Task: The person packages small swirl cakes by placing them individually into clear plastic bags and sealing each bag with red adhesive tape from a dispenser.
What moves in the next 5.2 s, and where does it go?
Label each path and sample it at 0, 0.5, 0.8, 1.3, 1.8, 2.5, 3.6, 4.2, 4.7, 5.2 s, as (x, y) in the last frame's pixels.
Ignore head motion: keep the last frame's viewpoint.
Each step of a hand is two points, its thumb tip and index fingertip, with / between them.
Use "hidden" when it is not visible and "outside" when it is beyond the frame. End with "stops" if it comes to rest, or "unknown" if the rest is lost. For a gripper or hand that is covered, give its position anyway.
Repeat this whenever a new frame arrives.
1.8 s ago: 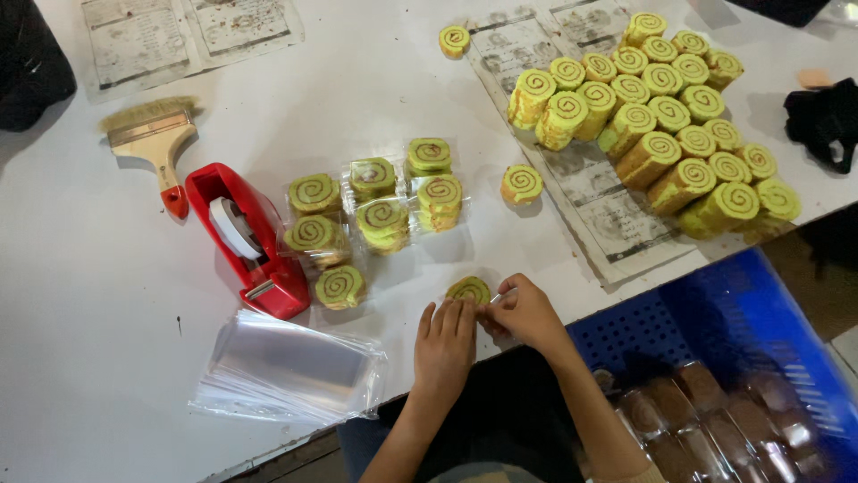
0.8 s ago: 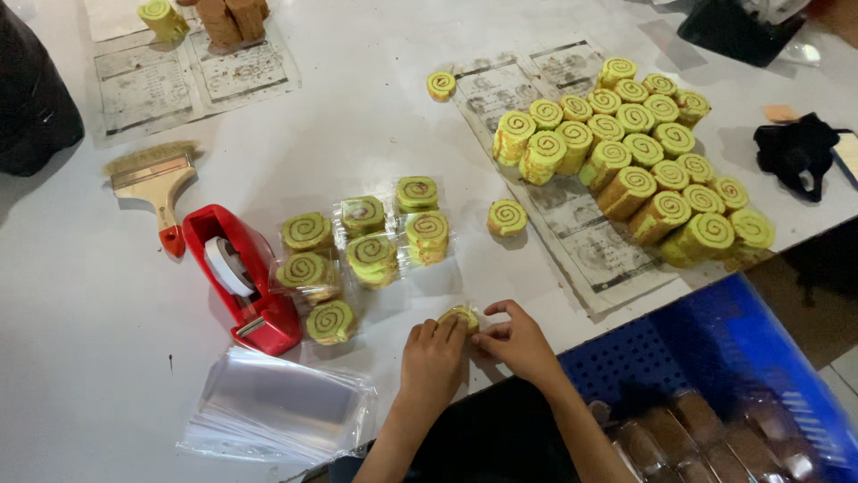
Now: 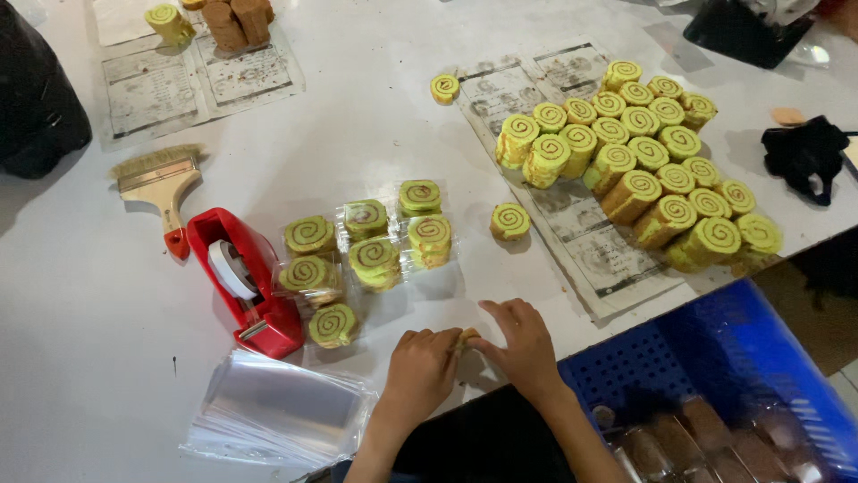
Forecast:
yellow-green swirl cake slice in clear wrap: (464, 339) (450, 354) (436, 353) (325, 323) stops
clear plastic bag: hidden hidden hidden hidden hidden (296, 389) (341, 366) (451, 352) (454, 350) (427, 360)
clear plastic bag: hidden hidden hidden hidden hidden hidden hidden hidden (478, 314) (422, 310)
left hand: (452, 347)/(460, 340) (442, 362)/(443, 351) (428, 365)/(421, 337) (228, 410)/(213, 393) (234, 401)/(190, 391) (215, 413)/(199, 385) (213, 417)/(200, 393) (467, 404)/(458, 374) stops
right hand: (469, 341)/(484, 304) (460, 361)/(455, 351) (445, 359)/(440, 349) (334, 326)/(325, 330) (344, 344)/(340, 331) (335, 384)/(345, 380) (389, 375)/(389, 375) (480, 333)/(494, 321) (478, 298)/(478, 284) (464, 328)/(461, 327)

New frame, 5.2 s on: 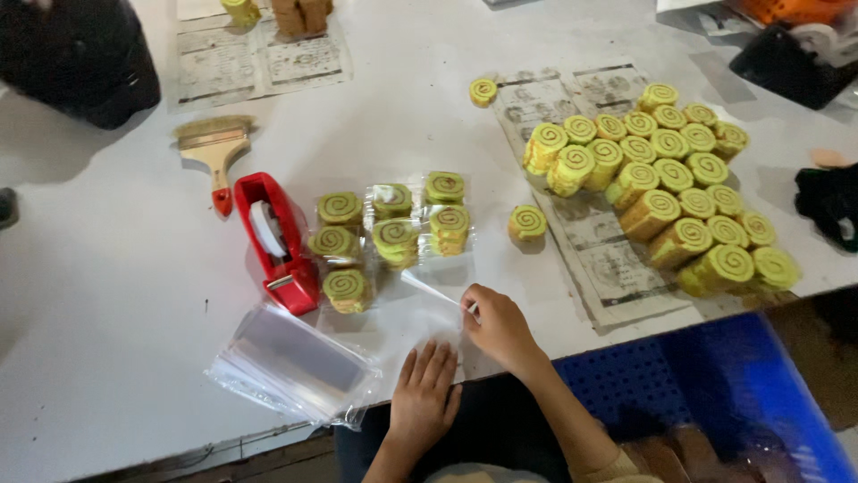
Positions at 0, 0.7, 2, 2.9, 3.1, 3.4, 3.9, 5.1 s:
yellow-green swirl cake slice: (527, 220) (527, 220) (521, 225) (476, 288) (453, 321) (452, 325) (456, 324) (456, 319)
clear plastic bag: (429, 338) (428, 332) (446, 336) (453, 335) (453, 334) (453, 333) (458, 326) (455, 320)
clear plastic bag: (432, 291) (270, 363) hidden hidden hidden hidden hidden hidden
left hand: (460, 386)/(456, 352) (458, 392)/(451, 352) (453, 380)/(456, 367) (446, 380)/(455, 374) (447, 379)/(452, 378) (447, 369)/(449, 377) (447, 332)/(447, 327) (437, 321)/(440, 322)
right hand: (468, 314)/(466, 312) (278, 361)/(273, 363) (531, 237)/(509, 207) (479, 318)/(463, 274) (457, 347)/(444, 305) (450, 355)/(444, 307) (492, 337)/(492, 317) (449, 364)/(452, 326)

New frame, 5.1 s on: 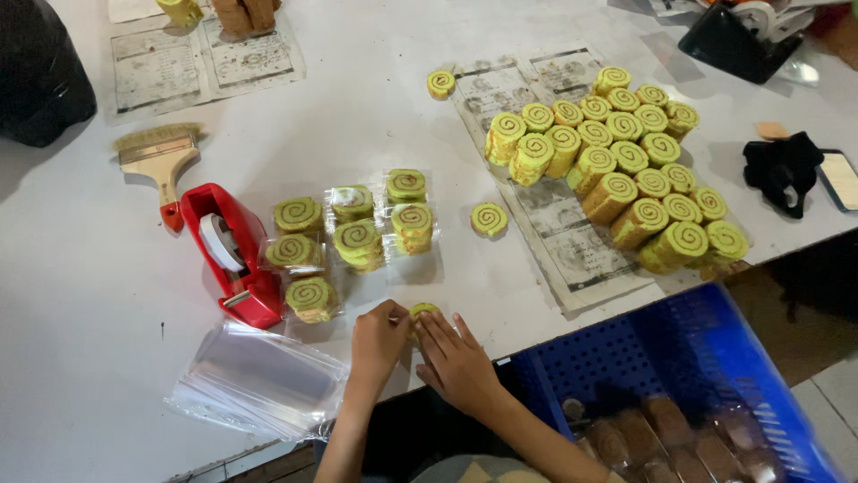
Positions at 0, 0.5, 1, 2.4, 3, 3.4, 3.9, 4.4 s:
left hand: (403, 322)/(407, 322) (405, 299)/(409, 294) (423, 342)/(424, 324) (406, 355)/(413, 355) (392, 359)/(403, 357) (401, 364)/(408, 355) (400, 367)/(409, 355) (404, 360)/(406, 365)
right hand: (417, 364)/(417, 326) (419, 364)/(418, 325) (426, 360)/(426, 328) (228, 277)/(261, 290) (220, 289)/(230, 296) (240, 313)/(249, 320) (240, 313)/(252, 319) (270, 302)/(281, 314)

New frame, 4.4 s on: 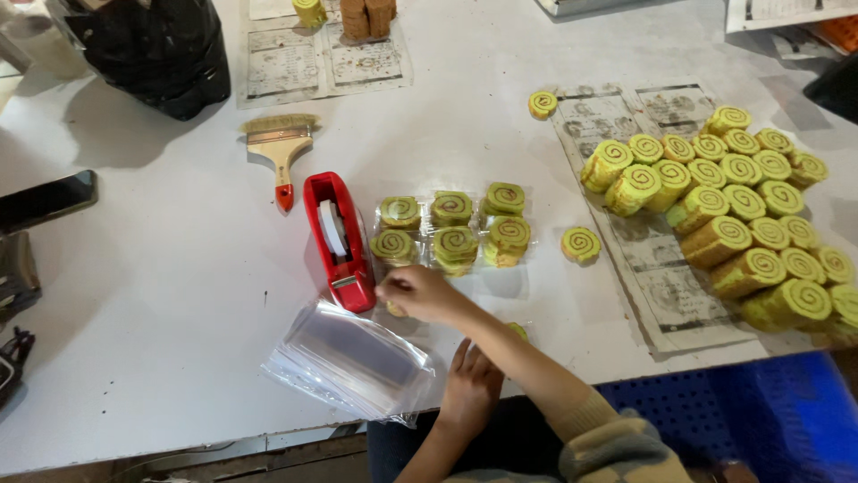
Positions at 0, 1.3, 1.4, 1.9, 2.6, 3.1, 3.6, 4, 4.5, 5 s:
yellow-green swirl cake slice: (512, 334) (508, 338) (509, 338) (510, 339) (506, 349) (447, 315) (394, 287) stops
clear plastic bag: (515, 334) (510, 338) (510, 338) (514, 338) (508, 349) (447, 315) (394, 287) stops
clear plastic bag: hidden hidden hidden hidden hidden hidden hidden hidden (376, 362) (502, 323)
left hand: (492, 371)/(495, 376) (506, 358)/(510, 348) (506, 358)/(510, 349) (509, 356)/(516, 347) (503, 358)/(506, 347) (422, 351)/(413, 328) (365, 380)/(364, 363) (366, 378)/(346, 354) (358, 380)/(338, 358) (515, 407)/(511, 372)
right hand: (381, 292)/(388, 304) (527, 352)/(539, 375) (524, 356)/(539, 372) (531, 361)/(531, 369) (518, 355)/(536, 348) (466, 326)/(465, 315) (412, 317)/(400, 297) (391, 364)/(405, 347) (422, 359)/(406, 343) (532, 341)/(544, 369)

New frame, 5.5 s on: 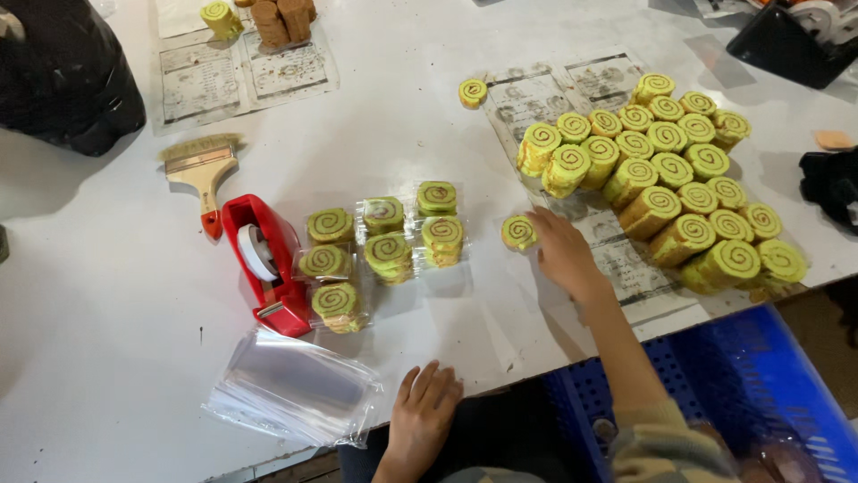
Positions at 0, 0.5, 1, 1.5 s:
yellow-green swirl cake slice: (519, 232) (520, 237) (464, 332) (461, 331)
left hand: (454, 391)/(458, 386) (459, 380)/(461, 378) (459, 382)/(461, 380) (453, 350)/(454, 344)
right hand: (546, 250)/(526, 212) (535, 247)/(511, 221) (474, 357)/(453, 316) (505, 323)/(498, 308)

